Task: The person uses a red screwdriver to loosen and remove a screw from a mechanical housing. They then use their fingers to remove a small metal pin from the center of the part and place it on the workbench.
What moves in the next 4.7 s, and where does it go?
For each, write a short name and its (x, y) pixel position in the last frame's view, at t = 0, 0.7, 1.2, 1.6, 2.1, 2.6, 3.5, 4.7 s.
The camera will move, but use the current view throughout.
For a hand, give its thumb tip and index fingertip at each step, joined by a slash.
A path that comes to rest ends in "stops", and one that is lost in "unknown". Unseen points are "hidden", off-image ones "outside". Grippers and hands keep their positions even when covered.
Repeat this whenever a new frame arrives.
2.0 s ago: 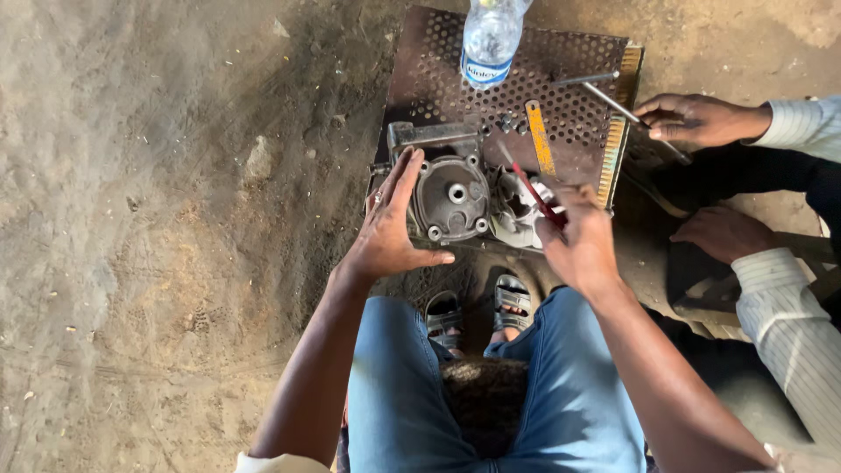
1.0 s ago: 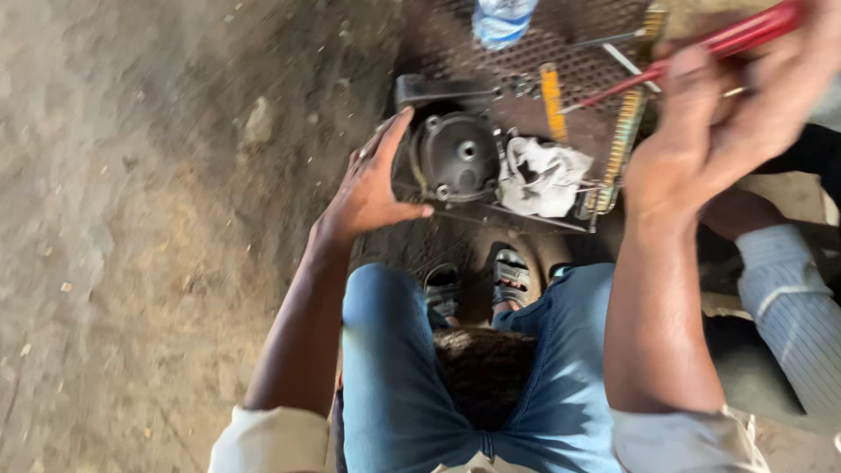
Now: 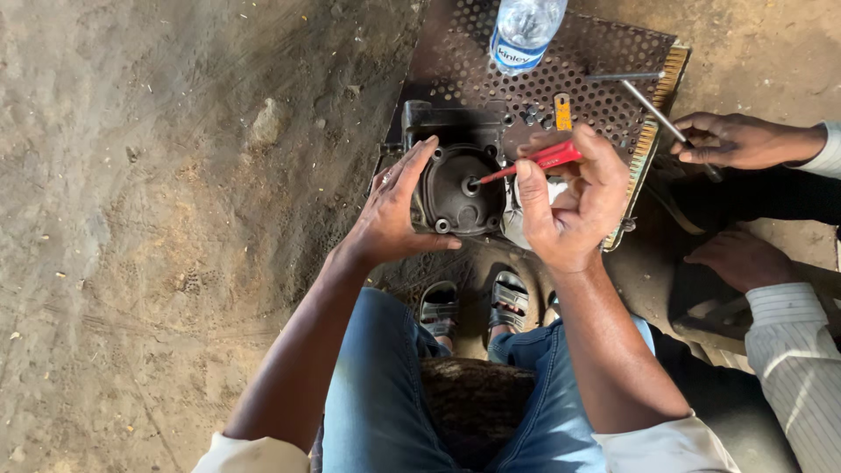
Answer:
red screwdriver: (526, 166) (528, 170) (521, 180) (516, 180) (512, 178) (512, 178) (504, 184) (504, 189)
left hand: (458, 248)/(432, 140) (448, 250)/(430, 138) (441, 258)/(422, 143) (447, 243)/(428, 143) stops
right hand: (526, 168)/(580, 135) (535, 167)/(591, 135) (546, 164)/(571, 142) (530, 162)/(560, 144) (509, 178)/(532, 151) (526, 171)/(539, 143) (505, 186)/(522, 160) (510, 204)/(528, 169)

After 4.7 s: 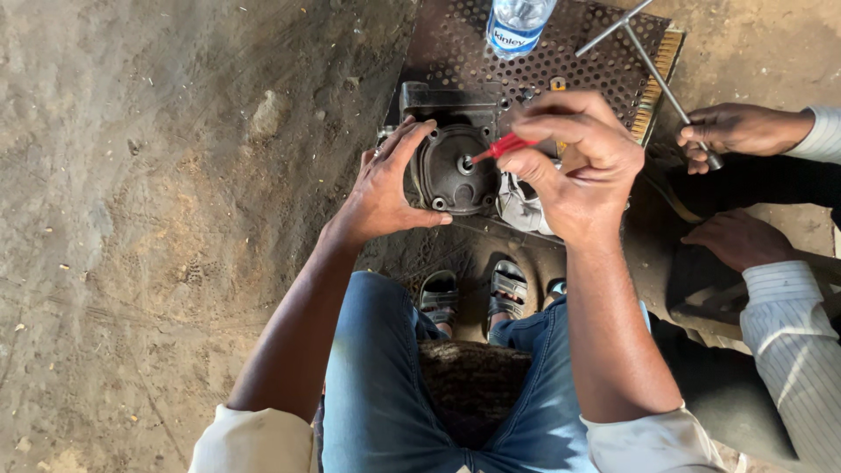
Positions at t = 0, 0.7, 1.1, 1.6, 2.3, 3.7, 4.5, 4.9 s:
red screwdriver: (502, 148) (515, 135) (526, 134) (513, 135) (505, 137) stops
left hand: (444, 222)/(428, 122) (438, 214)/(411, 108) (445, 214)/(420, 111) (451, 226)/(428, 111) (442, 225)/(429, 116) stops
right hand: (508, 163)/(525, 127) (529, 131)/(548, 104) (545, 126)/(570, 98) (526, 141)/(542, 115) (512, 157)/(531, 129) (506, 143)/(524, 113) (501, 156)/(519, 124) (504, 154)/(529, 126)

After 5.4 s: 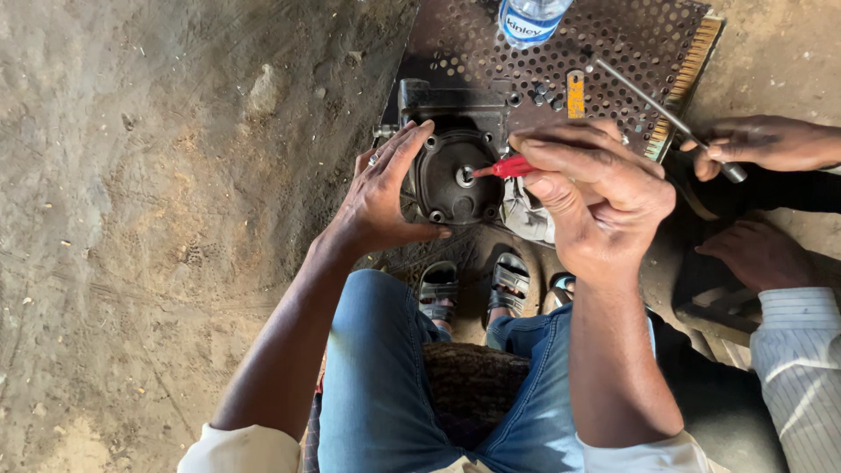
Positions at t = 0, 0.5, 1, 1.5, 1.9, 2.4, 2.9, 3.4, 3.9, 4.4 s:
right hand: (520, 183)/(536, 150) (508, 191)/(534, 158) (529, 180)/(542, 149) (515, 176)/(541, 148) (520, 176)/(540, 147) (527, 184)/(542, 157) (518, 181)/(539, 143) (527, 193)/(544, 153) (515, 189)/(543, 144) (531, 193)/(561, 150)

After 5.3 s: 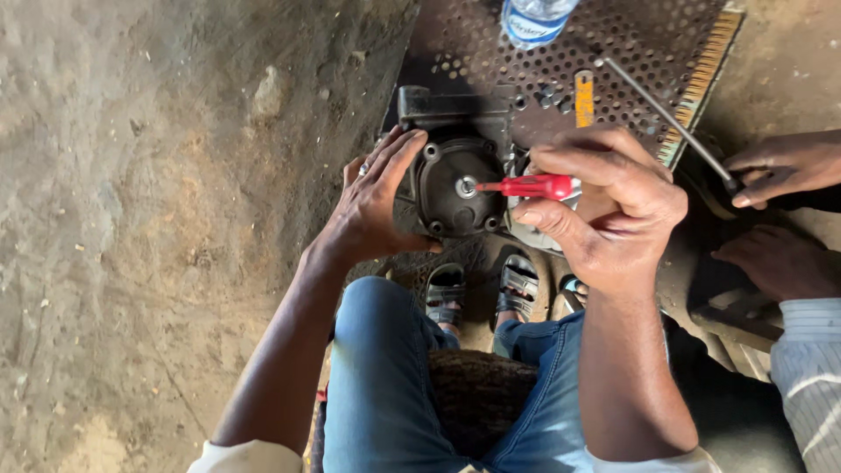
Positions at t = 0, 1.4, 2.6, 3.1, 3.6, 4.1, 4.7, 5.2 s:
red screwdriver: (518, 187) (616, 149) (584, 152) (587, 149) (578, 153) (585, 152) (585, 150) (589, 156)
right hand: (513, 213)/(547, 154) (662, 97)/(668, 96) (610, 110)/(626, 90) (616, 106)/(629, 96) (606, 109)/(617, 99) (615, 103)/(620, 98) (618, 95)/(625, 86) (640, 131)/(667, 99)

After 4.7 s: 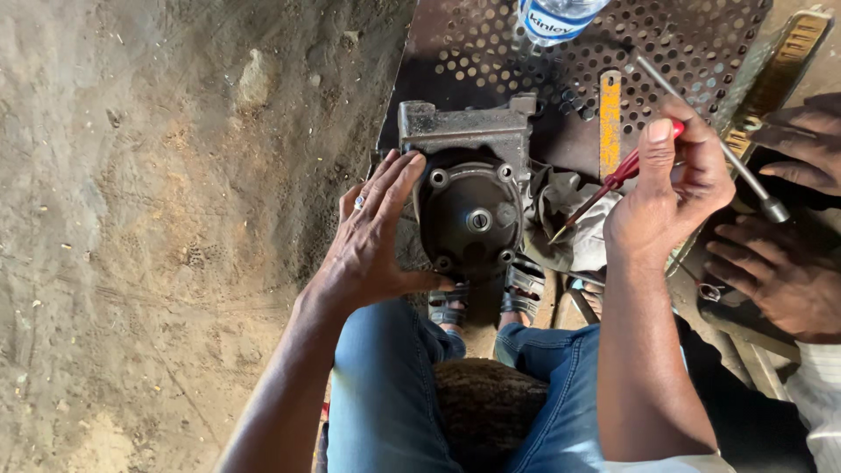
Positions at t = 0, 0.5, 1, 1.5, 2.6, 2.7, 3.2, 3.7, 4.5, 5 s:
red screwdriver: (615, 180) (631, 204) (558, 245) (557, 240) (513, 295) (513, 296) (518, 296) stops
right hand: (660, 121)/(665, 107) (701, 186)/(732, 143) (609, 252)/(645, 182) (608, 246)/(644, 183) (531, 307)/(561, 258) (515, 301)/(555, 253) (548, 318)/(573, 261) (537, 304)/(565, 265) (547, 314)/(575, 273) (547, 311)/(568, 265)

